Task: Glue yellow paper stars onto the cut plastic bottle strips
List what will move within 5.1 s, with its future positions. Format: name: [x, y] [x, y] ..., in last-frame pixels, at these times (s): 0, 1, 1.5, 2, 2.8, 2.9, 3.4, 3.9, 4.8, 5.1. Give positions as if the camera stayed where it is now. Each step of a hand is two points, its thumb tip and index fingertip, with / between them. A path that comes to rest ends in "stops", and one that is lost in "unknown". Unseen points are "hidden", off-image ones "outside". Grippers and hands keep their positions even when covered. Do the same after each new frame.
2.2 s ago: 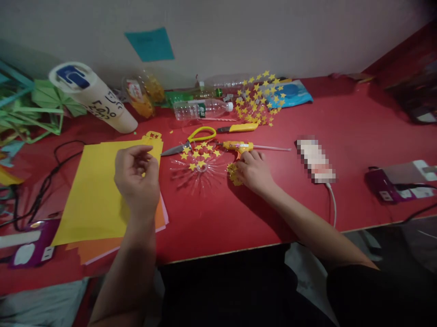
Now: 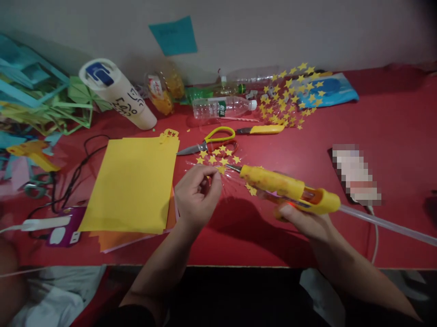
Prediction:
yellow hot glue gun: [287, 189] [281, 191] [281, 191] [283, 189] [269, 152] stops
small yellow paper star: [222, 170] [222, 171] [222, 171] [223, 172] [243, 194] [245, 196] [240, 200] [236, 192] [230, 181] [231, 180]
left hand: [216, 173]/[221, 179] [218, 174]/[223, 180] [217, 173]/[223, 179] [218, 176]/[225, 181] [240, 192]/[238, 201] [241, 194]/[240, 201] [237, 198]/[234, 202] [223, 181]/[224, 174] [221, 178]/[229, 173] [219, 178]/[230, 174]
right hand: [272, 204]/[264, 199] [263, 200]/[262, 204] [264, 202]/[262, 204] [262, 198]/[262, 198] [269, 158]/[276, 170] [268, 158]/[278, 169] [246, 197]/[238, 200] [249, 177]/[243, 185] [236, 179]/[234, 183] [234, 178]/[233, 182]

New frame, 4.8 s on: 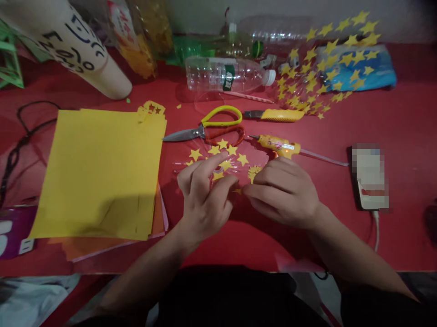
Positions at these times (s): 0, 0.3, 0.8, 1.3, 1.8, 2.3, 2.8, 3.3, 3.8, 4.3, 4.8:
small yellow paper star: [238, 191] [239, 190] [239, 186] [239, 183] [237, 182] [236, 184] [236, 184] [236, 182] [236, 180] [237, 180] [234, 191]
left hand: [224, 182]/[239, 180] [222, 183]/[239, 180] [221, 184]/[239, 181] [224, 181]/[238, 181] [226, 183]/[240, 180] [226, 183]/[235, 182] [225, 184]/[235, 184] [229, 182]/[236, 182] [224, 179]/[234, 179] [232, 181]/[232, 164] [199, 174]/[193, 180]
right hand: [248, 189]/[244, 193] [244, 188]/[243, 194] [245, 186]/[242, 191] [242, 183]/[244, 191] [244, 181]/[243, 190] [239, 183]/[241, 188] [240, 183]/[243, 191] [243, 179]/[245, 188] [246, 191]/[238, 187] [273, 169]/[258, 172] [290, 177]/[272, 178]

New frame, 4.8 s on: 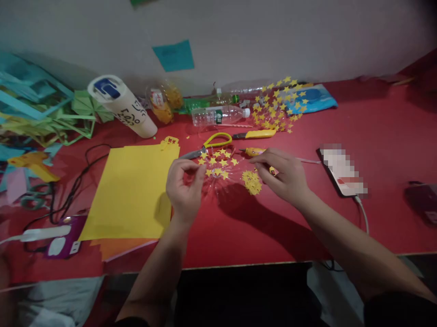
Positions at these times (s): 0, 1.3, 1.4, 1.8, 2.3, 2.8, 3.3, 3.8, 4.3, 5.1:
cut clear bottle strips with yellow stars: [216, 172] [216, 172] [216, 172] [215, 172] [217, 166] [212, 154] [210, 147] [211, 153] [216, 154] [212, 155]
left hand: [203, 165]/[200, 170] [181, 160]/[185, 163] [185, 160]/[190, 165] [189, 161]/[195, 168] [176, 158]/[193, 162] [212, 170]/[201, 156] [212, 158]/[205, 151] [214, 161]/[208, 154] [218, 166]/[211, 160] [218, 164]/[209, 162]
right hand: [258, 163]/[248, 166] [243, 163]/[240, 158] [239, 166]/[238, 160] [229, 168]/[230, 169] [235, 158]/[236, 163] [232, 144]/[232, 149] [267, 125]/[262, 132] [241, 155]/[233, 155] [228, 158]/[231, 165] [229, 160]/[218, 160]

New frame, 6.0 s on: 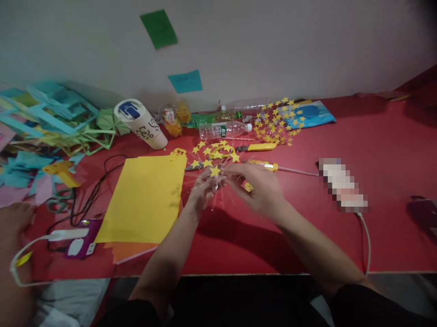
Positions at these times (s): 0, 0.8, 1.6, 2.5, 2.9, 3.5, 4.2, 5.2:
right hand: [228, 179]/[219, 176] [225, 174]/[228, 184] [223, 177]/[226, 181] [229, 182]/[228, 187] [227, 179]/[225, 184] [227, 182]/[220, 184] [225, 185]/[219, 185] [246, 170]/[242, 172]

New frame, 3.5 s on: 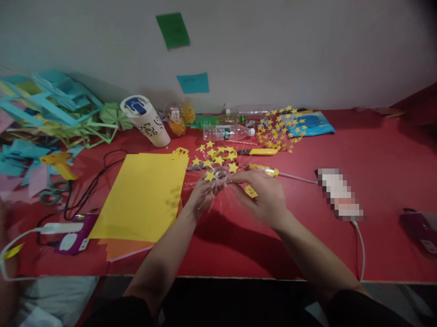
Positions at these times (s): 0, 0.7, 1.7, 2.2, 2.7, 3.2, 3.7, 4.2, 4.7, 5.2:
left hand: [223, 182]/[219, 173] [221, 180]/[218, 171] [219, 180]/[213, 171] [217, 181]/[210, 176] [223, 179]/[212, 170] [222, 175]/[215, 167] [221, 175]/[211, 168] [227, 179]/[215, 174] stops
right hand: [233, 183]/[226, 185] [231, 186]/[224, 186] [253, 172]/[249, 174] [262, 164]/[259, 168] [263, 162]/[259, 169] [256, 171]/[252, 175] [231, 186]/[225, 187] stops

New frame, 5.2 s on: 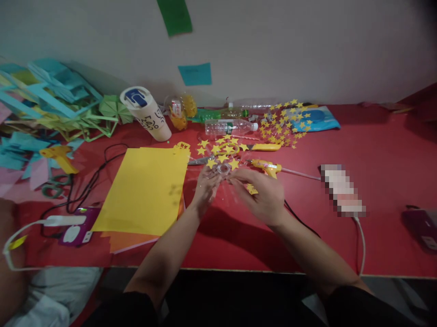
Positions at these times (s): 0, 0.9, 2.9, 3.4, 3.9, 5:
right hand: [234, 180]/[226, 180] [232, 181]/[225, 179] [242, 178]/[238, 179] [234, 180]/[230, 191] [230, 186]/[221, 188] [231, 185]/[225, 181]

